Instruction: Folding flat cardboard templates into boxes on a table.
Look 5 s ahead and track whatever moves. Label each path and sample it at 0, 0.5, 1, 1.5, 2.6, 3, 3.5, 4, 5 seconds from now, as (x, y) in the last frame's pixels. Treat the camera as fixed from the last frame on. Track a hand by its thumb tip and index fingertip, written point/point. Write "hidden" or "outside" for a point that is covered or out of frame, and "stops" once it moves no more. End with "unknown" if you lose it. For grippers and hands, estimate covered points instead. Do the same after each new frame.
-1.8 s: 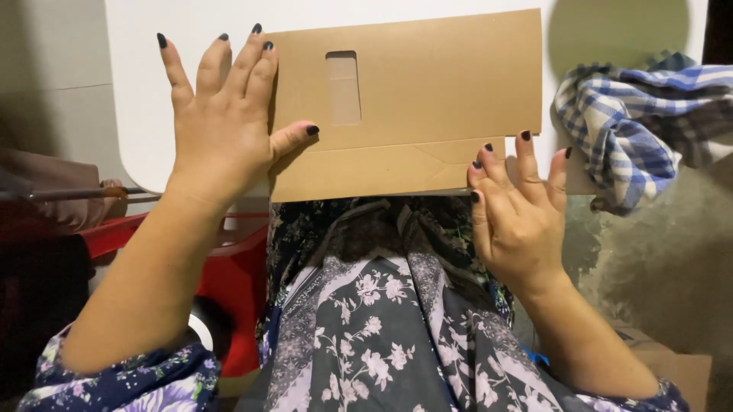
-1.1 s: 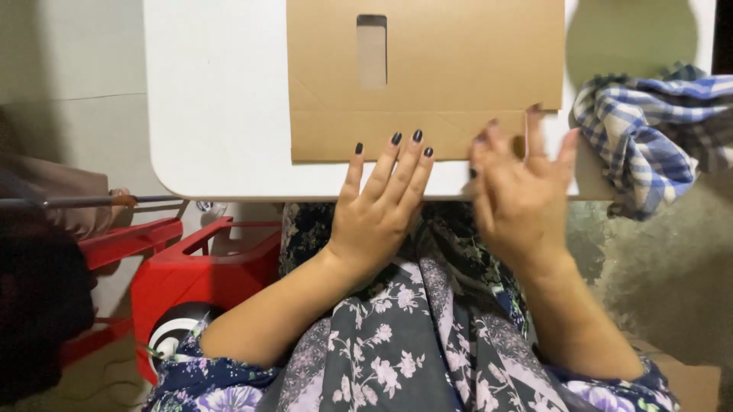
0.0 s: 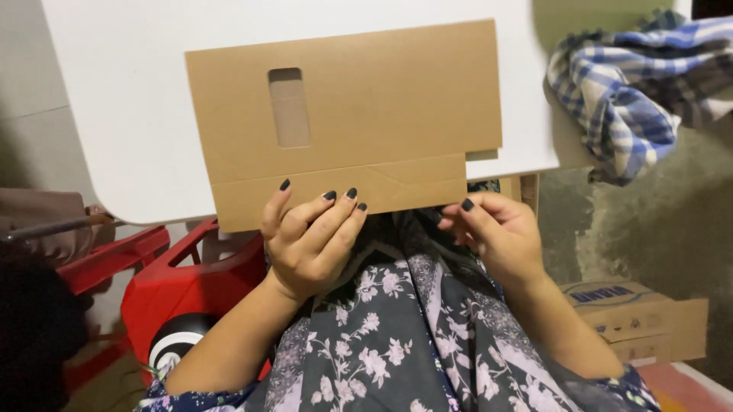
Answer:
brown cardboard box template with window: (349, 124) (341, 160) (342, 148) (357, 139) (403, 132) (411, 123) (391, 104) (342, 109) (333, 107)
left hand: (363, 221)/(365, 220) (439, 226)/(438, 212) (410, 216)/(416, 231) (397, 216)/(402, 227) (365, 227)/(361, 223) (352, 241)/(357, 259) (369, 240)/(383, 272) (392, 235)/(402, 260) (387, 228)/(392, 230)
right hand: (465, 206)/(450, 211) (461, 207)/(456, 215) (451, 207)/(449, 214) (428, 204)/(427, 225) (411, 211)/(413, 239) (407, 212)/(412, 242) (385, 219)/(393, 251) (390, 214)/(388, 231) (405, 228)/(410, 247)

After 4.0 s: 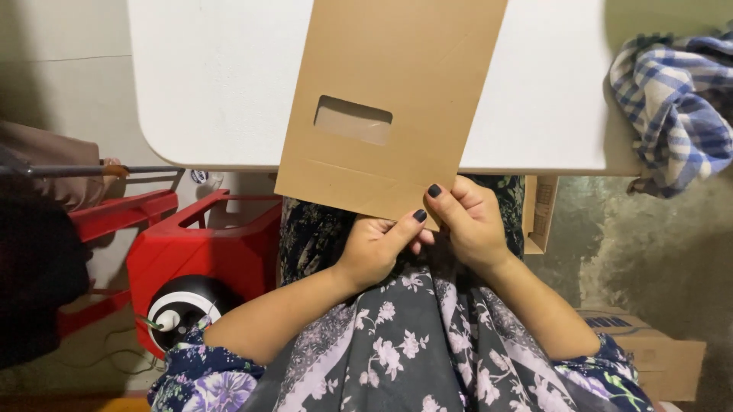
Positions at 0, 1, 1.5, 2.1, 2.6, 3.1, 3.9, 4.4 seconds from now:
brown cardboard box template with window: (395, 74) (384, 74) (404, 56) (416, 60) (426, 57) (519, 259) (437, 173) (449, 49)
left hand: (423, 212)/(429, 239) (416, 206)/(419, 210) (436, 231)/(436, 194) (450, 199)/(453, 173) (452, 184)/(466, 167) (381, 386)/(399, 368) (343, 144)/(355, 125) outside
right hand: (427, 187)/(422, 205) (437, 206)/(439, 226) (487, 186)/(465, 191) (472, 203)/(459, 195) (475, 205)/(464, 195) (562, 312)/(541, 289) (513, 130)/(494, 109) outside

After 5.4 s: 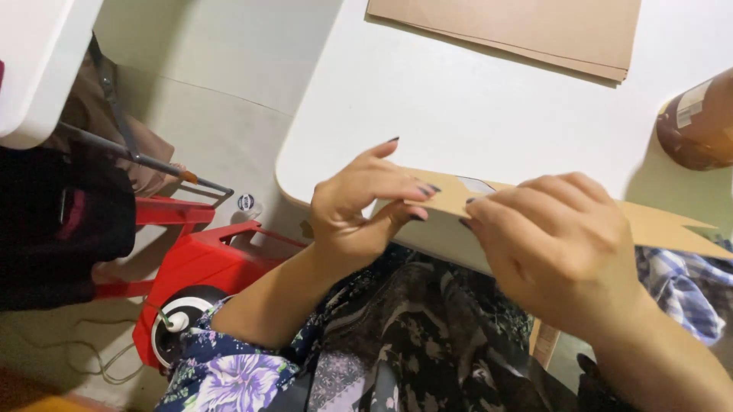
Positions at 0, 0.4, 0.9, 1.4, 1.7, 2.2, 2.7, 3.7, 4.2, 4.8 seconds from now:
brown cardboard box template with window: (550, 206) (543, 218) (519, 212) (482, 187) (474, 176) (472, 176) (470, 177) (581, 206) (503, 235) (452, 234)
blue and white checkered cloth: (685, 280) (685, 280) (685, 280) (685, 280) (685, 280) (612, 261) (652, 250) (697, 239) (697, 239) (690, 240)
left hand: (425, 212)/(422, 200) (412, 217)/(414, 222) (419, 237)/(418, 227) (380, 232)/(378, 228) (374, 232)/(365, 224) (422, 250)/(441, 213) (414, 224)/(435, 221) (422, 225)/(436, 224) (399, 164)/(397, 166) (380, 156)/(379, 156)
right hand: (470, 210)/(478, 219) (444, 227)/(449, 230) (439, 235)/(436, 235) (434, 222)/(435, 223) (478, 261)/(484, 234) (577, 273)/(593, 239) (582, 254)/(583, 234) (684, 217)/(678, 222) (632, 227)/(631, 231) (639, 269)/(644, 245)

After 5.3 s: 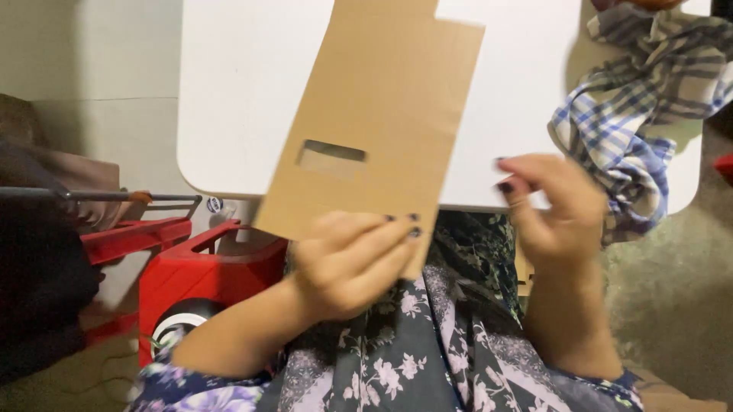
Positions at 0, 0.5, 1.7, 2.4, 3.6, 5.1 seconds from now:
brown cardboard box template with window: (378, 126) (390, 118) (396, 125) (380, 126) (398, 164) (403, 194)
left hand: (404, 253)/(407, 246) (442, 220)/(446, 212) (440, 224)/(442, 208) (435, 254)/(438, 276) (439, 278)/(440, 296) (382, 320)/(374, 337)
right hand: (506, 179)/(501, 165) (458, 196)/(449, 176) (461, 247)/(455, 243) (443, 238)/(441, 256) (446, 222)/(451, 252) (470, 217)/(476, 247)

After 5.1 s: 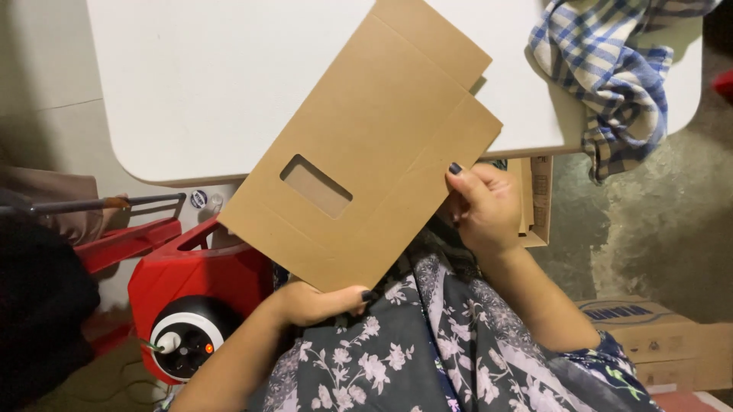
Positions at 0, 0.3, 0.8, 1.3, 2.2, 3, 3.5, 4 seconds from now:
brown cardboard box template with window: (372, 154) (349, 155) (342, 120) (323, 129) (384, 123) (372, 111) (381, 112) (366, 111)
left hand: (369, 292)/(362, 310) (311, 290)/(310, 285) (375, 208)/(382, 214) (403, 210)/(407, 223) (358, 202)/(368, 212) (296, 192)/(325, 218) (278, 198)/(309, 236) (348, 195)/(362, 207)
right hand: (449, 170)/(459, 201) (453, 177)/(467, 205) (413, 198)/(415, 210) (404, 192)/(414, 230) (437, 198)/(449, 190) (473, 156)/(465, 187) (492, 154)/(478, 187) (458, 173)/(458, 185)

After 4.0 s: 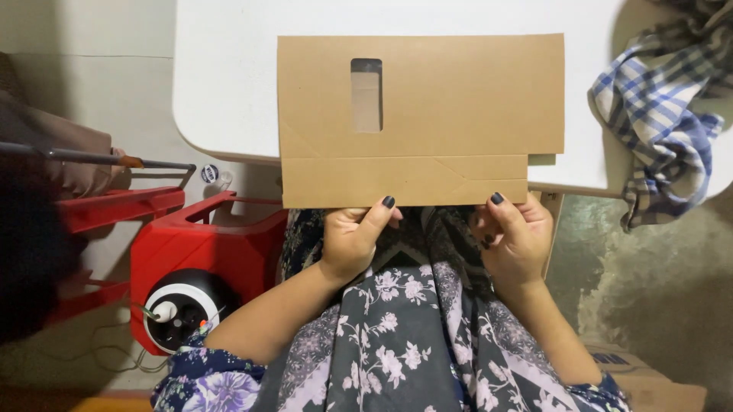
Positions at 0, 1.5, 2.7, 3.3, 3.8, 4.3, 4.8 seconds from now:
brown cardboard box template with window: (419, 121) (442, 139) (430, 63) (423, 72) (444, 111) (445, 106) (449, 86)
left hand: (388, 199)/(399, 213) (383, 252)/(382, 242) (378, 143)/(392, 97) (377, 156)/(381, 101) (359, 86)/(375, 43) (386, 11)/outside (372, 86)/(373, 31)
right hand: (495, 197)/(493, 208) (489, 194)/(490, 205) (490, 134)/(485, 104) (455, 52)/outside (413, 154)/(413, 84) (412, 148)/(413, 78) (410, 125)/(410, 52)

